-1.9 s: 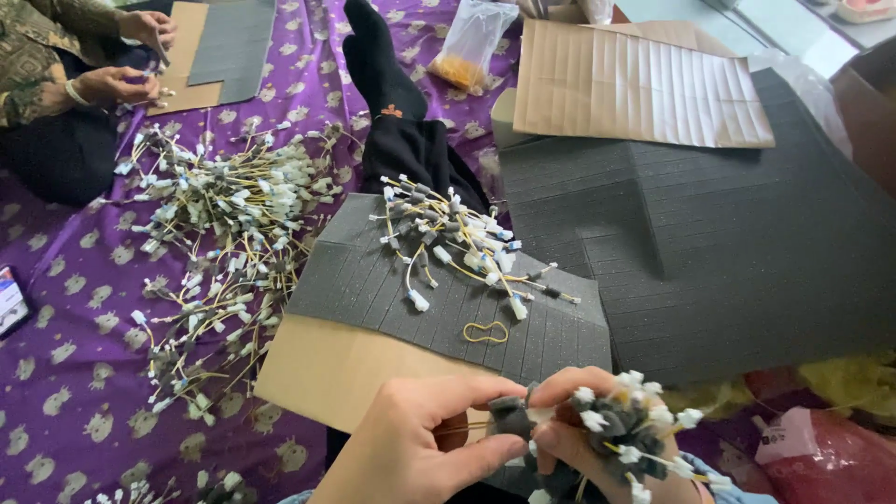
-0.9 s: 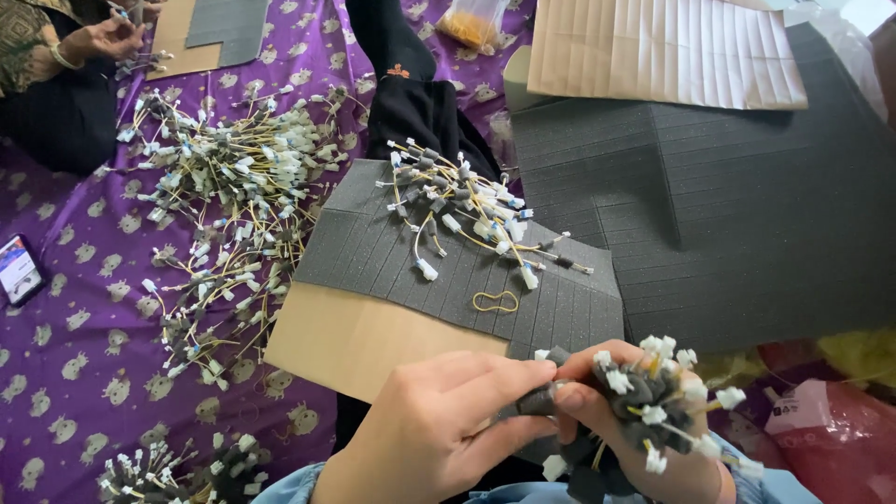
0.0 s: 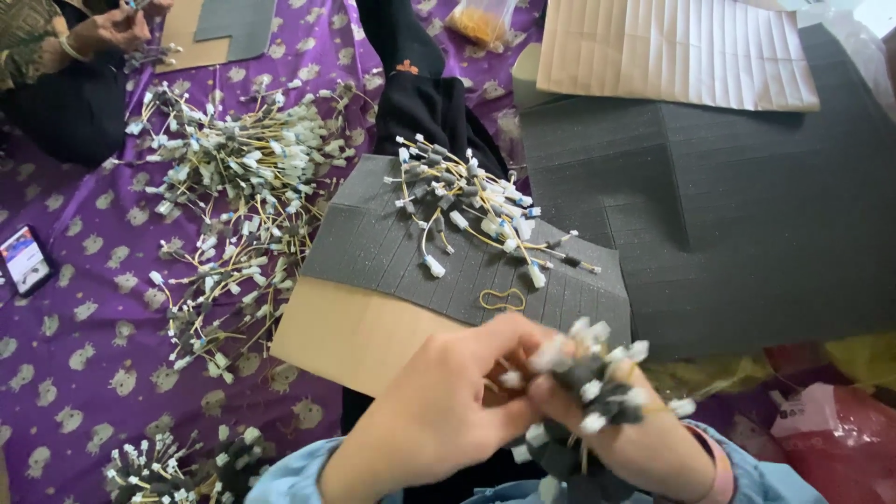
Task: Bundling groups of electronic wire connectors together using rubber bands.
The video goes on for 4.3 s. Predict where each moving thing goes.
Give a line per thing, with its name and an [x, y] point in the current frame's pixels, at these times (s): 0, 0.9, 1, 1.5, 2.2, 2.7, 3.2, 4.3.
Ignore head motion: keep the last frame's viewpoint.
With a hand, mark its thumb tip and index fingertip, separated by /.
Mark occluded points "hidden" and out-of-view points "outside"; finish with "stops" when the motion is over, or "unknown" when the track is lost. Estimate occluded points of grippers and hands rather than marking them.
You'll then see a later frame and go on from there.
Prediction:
bunch of foam-wrapped wire connectors: [581, 406] [619, 370] [630, 367] [666, 334] [700, 344] [727, 341] [709, 340] [629, 349]
gray foam strip: hidden hidden hidden hidden hidden hidden [444, 414] [493, 346]
yellow wire with white connectors: hidden hidden hidden hidden [598, 303] [630, 268] [624, 291] [489, 313]
left hand: [538, 404]/[538, 369] [473, 272]/[477, 238] [487, 265]/[493, 232] [468, 259]/[472, 255] [509, 388]/[497, 368] [516, 388]/[523, 360] [411, 431]/[414, 395] [484, 360]/[483, 364]
right hand: [543, 388]/[523, 358] [573, 347]/[543, 319] [584, 344]/[555, 315] [622, 332]/[601, 287] [655, 305]/[630, 288] [715, 285]/[682, 262] [684, 289]/[669, 270] [570, 352]/[559, 324]

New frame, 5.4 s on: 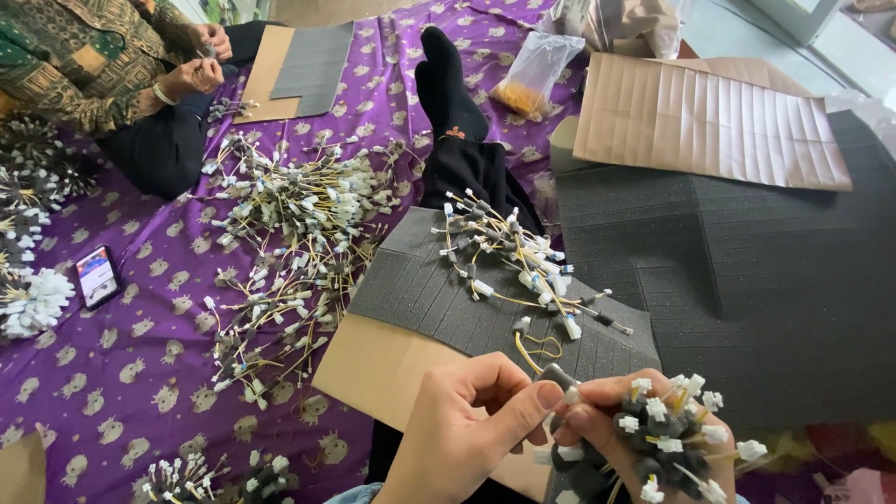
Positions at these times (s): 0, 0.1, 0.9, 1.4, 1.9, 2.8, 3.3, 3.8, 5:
bunch of foam-wrapped wire connectors: [651, 448] [651, 449] [647, 451] [593, 462] [645, 435] [633, 468] [662, 454] [666, 444] [670, 447]
gray foam strip: [556, 381] [555, 379] [552, 382] [540, 405] [527, 428] [539, 394] [567, 374] [573, 394] [563, 411]
yellow wire with white connectors: [529, 358] [528, 358] [529, 361] [506, 355] [493, 371] [506, 414] [518, 410] [533, 408] [536, 428]
left hand: [550, 396]/[536, 420] [551, 397]/[537, 419] [548, 398]/[537, 421] [539, 402]/[523, 422] [536, 439]/[537, 396] [551, 372]/[522, 338] [550, 397]/[528, 279] [583, 463]/[591, 386] [549, 458]/[572, 390]
right hand: [579, 417]/[590, 400] [579, 415]/[590, 401] [578, 413]/[586, 403] [556, 466]/[539, 435] [567, 452]/[575, 436] [586, 457]/[576, 441] [595, 428]/[588, 408] [604, 406]/[599, 396] [595, 423]/[594, 402]

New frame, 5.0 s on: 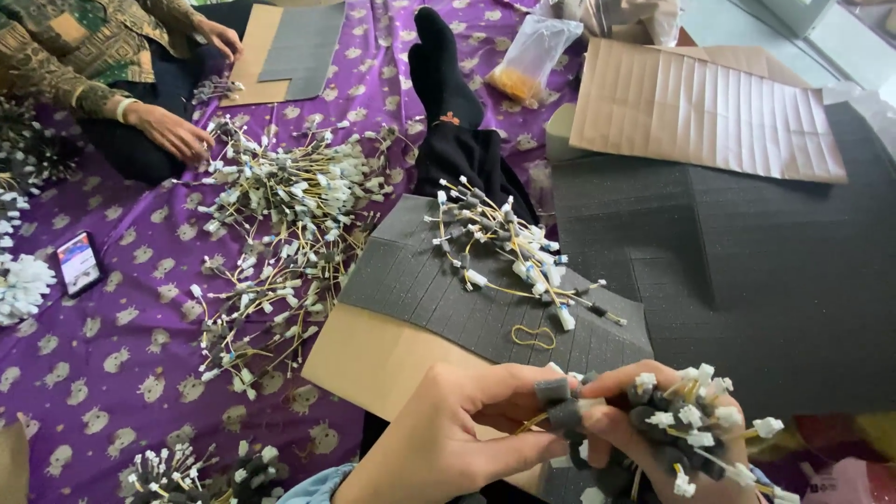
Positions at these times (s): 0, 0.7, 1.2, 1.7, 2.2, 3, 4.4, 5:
bunch of foam-wrapped wire connectors: [665, 441] [654, 451] [657, 455] [660, 445] [653, 417] [661, 425] [671, 326] [655, 408]
gray foam strip: [559, 406] [557, 418] [559, 428] [561, 429] [561, 365] hidden hidden hidden
gray foam strip: hidden hidden hidden hidden hidden hidden [493, 368] [528, 403]
yellow wire with white connectors: [532, 423] [530, 432] [524, 435] [517, 438] [501, 376] hidden hidden hidden
yellow wire with white connectors: hidden hidden hidden hidden hidden hidden [567, 286] [498, 352]
left hand: [545, 454]/[569, 385] [551, 453]/[572, 403] [559, 470]/[578, 409] [558, 454]/[570, 409] [460, 408]/[467, 389] [578, 449]/[557, 406] [503, 369]/[476, 298] [543, 382]/[500, 335]
right hand: [591, 417]/[590, 397] [586, 426]/[590, 403] [589, 436]/[591, 408] [590, 425]/[588, 411] [602, 390]/[596, 354] [656, 433]/[655, 429] [617, 305]/[614, 289] [604, 364]/[581, 349]

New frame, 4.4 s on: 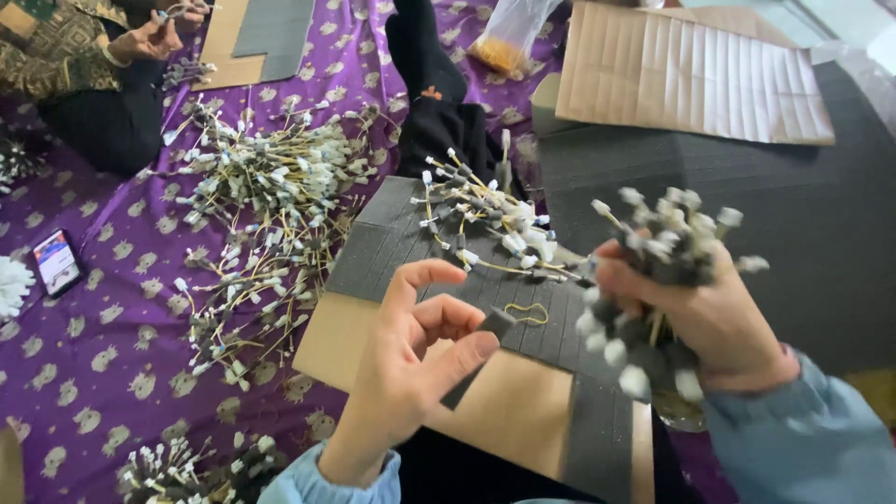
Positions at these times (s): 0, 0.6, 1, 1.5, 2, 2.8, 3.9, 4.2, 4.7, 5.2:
bunch of foam-wrapped wire connectors: [658, 301] [642, 384] [637, 390] [628, 399] [616, 396] [601, 377] [615, 382] [616, 384] [615, 398] [617, 406]
gray foam strip: [479, 353] [514, 386] [522, 402] [518, 395] [503, 402] [510, 341] [511, 329] [527, 350] [516, 359] [527, 376]
yellow wire with white connectors: [553, 266] [484, 336] [516, 327] [495, 328] [480, 339] hidden hidden [491, 375] [481, 388] [486, 392]
left hand: [489, 353]/[459, 282] [528, 364]/[484, 319] [533, 367]/[490, 324] [535, 363]/[488, 324] [530, 366]/[498, 312] [536, 333]/[516, 362] [514, 356]/[525, 347] [541, 398]/[535, 349] [531, 395]/[533, 358] [525, 407]/[543, 357]
right hand: [604, 283]/[600, 267] [591, 343]/[568, 329] [592, 334]/[589, 342] [584, 343]/[573, 350] [559, 363]/[559, 370] [521, 354]/[521, 349] [567, 349]/[563, 346] [574, 341]/[560, 344] [563, 383]/[553, 353] [562, 392]/[551, 352]

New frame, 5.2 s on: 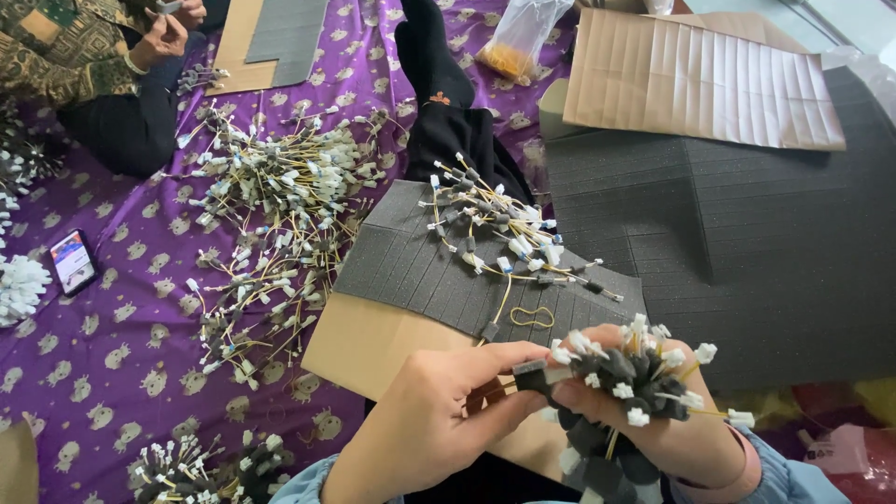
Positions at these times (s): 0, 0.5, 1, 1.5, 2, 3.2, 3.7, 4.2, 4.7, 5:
bunch of foam-wrapped wire connectors: [623, 409] [629, 406] [621, 397] [632, 386] [611, 402] [787, 347] [770, 340] [640, 362] [631, 388] [651, 388]
gray foam strip: [532, 377] [541, 386] [545, 383] [568, 363] hidden hidden hidden hidden hidden hidden
gray foam strip: hidden hidden hidden hidden hidden hidden [518, 472] [539, 402] [540, 385] [501, 383]
yellow wire with white connectors: [490, 392] [492, 409] [496, 410] [516, 374] hidden hidden hidden hidden hidden hidden
yellow wire with white connectors: [501, 304] [501, 304] [501, 304] [501, 304] hidden [711, 268] [689, 266] [550, 340] [529, 336] [561, 336]
left hand: [530, 408]/[548, 358] [540, 421]/[552, 370] [549, 415]/[543, 357] [496, 402]/[490, 374] [537, 352]/[540, 337] [605, 448]/[586, 392] [450, 463]/[475, 455] [543, 394]/[531, 337] [550, 388]/[522, 356] [511, 379]/[511, 385]
right hand: [567, 394]/[556, 354] [571, 374]/[562, 361] [577, 350]/[571, 369] [601, 338]/[597, 358] [576, 395]/[562, 368] [752, 293]/[742, 288] [731, 296]/[719, 287] [600, 347]/[591, 332] [581, 369]/[576, 341] [599, 355]/[596, 333]

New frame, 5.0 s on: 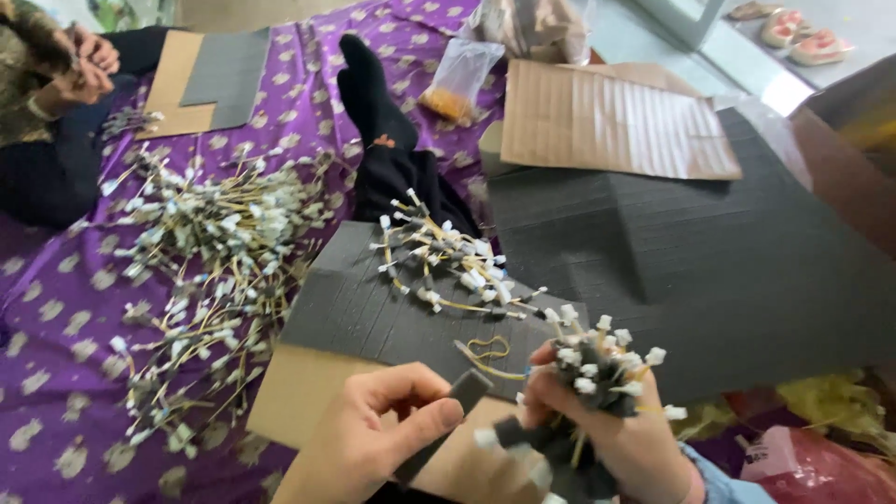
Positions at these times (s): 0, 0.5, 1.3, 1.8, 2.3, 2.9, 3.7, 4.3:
bunch of foam-wrapped wire connectors: [585, 413] [575, 417] [580, 423] [566, 435] [566, 428] [564, 454] [576, 436] [573, 442]
gray foam strip: [445, 423] [450, 391] [499, 378] [494, 394] [489, 411] [472, 372] [502, 407] [489, 404]
yellow wire with white connectors: [497, 372] [445, 352] [470, 327] [473, 334] [434, 354] [448, 421] [455, 417] [443, 427]
left hand: [455, 418]/[456, 424] [461, 377]/[472, 382] [497, 385]/[498, 400] [497, 390]/[487, 414] [491, 415]/[486, 382] [484, 374]/[453, 389] [505, 448]/[517, 388] [498, 448]/[501, 412]
right hand: [537, 385]/[534, 363] [532, 401]/[520, 380] [530, 392]/[532, 380] [518, 427]/[522, 398] [525, 427]/[524, 397] [517, 455]/[508, 434] [529, 413]/[530, 384] [523, 429]/[519, 392]

